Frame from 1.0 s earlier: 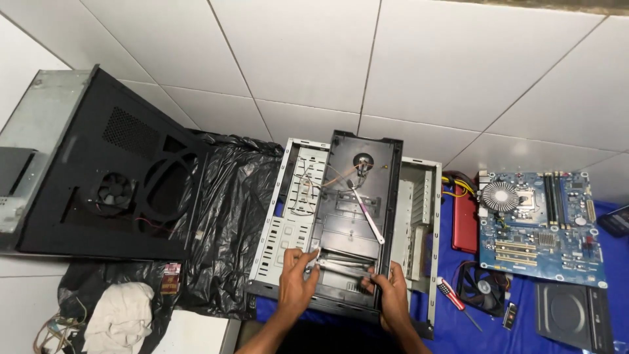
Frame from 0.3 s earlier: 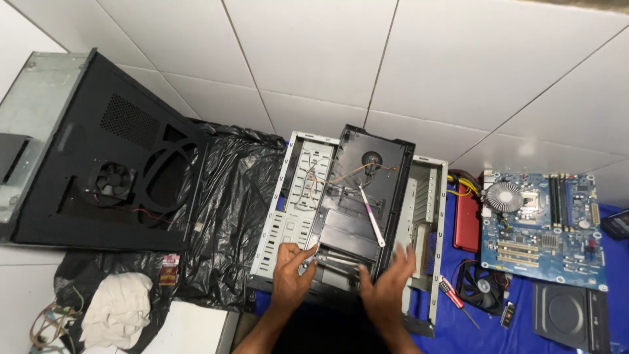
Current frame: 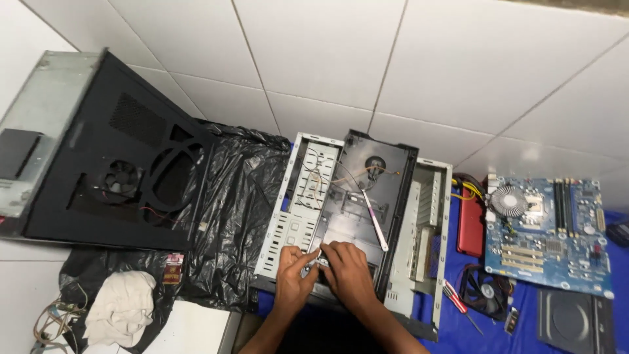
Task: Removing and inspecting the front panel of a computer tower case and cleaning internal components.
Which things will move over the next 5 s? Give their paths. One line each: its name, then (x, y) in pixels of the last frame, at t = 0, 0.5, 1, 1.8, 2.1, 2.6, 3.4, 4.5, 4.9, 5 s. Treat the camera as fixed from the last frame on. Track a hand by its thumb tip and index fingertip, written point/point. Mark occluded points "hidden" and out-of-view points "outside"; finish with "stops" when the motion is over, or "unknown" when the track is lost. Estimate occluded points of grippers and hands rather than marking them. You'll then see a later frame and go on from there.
left hand: (316, 263)/(317, 247) (315, 263)/(317, 254) (313, 264)/(316, 261) (314, 262)/(316, 253) (314, 269)/(314, 243) (322, 248)/(322, 256) (323, 252)/(309, 245) (322, 255)/(318, 253) (323, 253)/(317, 251) (325, 255)/(313, 248)
right hand: (321, 269)/(323, 244) (327, 268)/(318, 252) (325, 267)/(328, 257) (324, 267)/(326, 260) (323, 268)/(326, 262) (335, 270)/(343, 248) (372, 277)/(377, 274) (379, 273)/(381, 272) stops

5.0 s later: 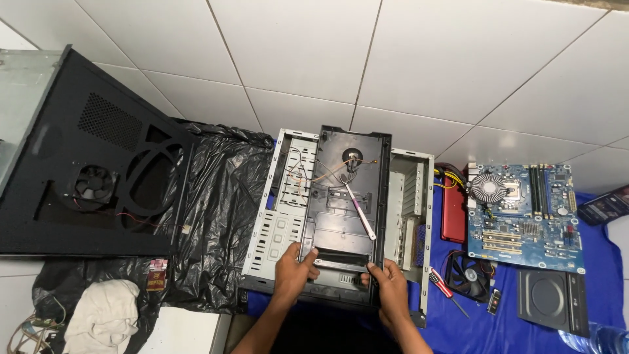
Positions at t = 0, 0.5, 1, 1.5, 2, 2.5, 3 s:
right hand: (369, 263)/(372, 265) (364, 262)/(371, 257) (365, 262)/(370, 261) (368, 257)/(371, 258) (375, 255)/(369, 262) (377, 255)/(385, 246) (369, 248)/(385, 238)

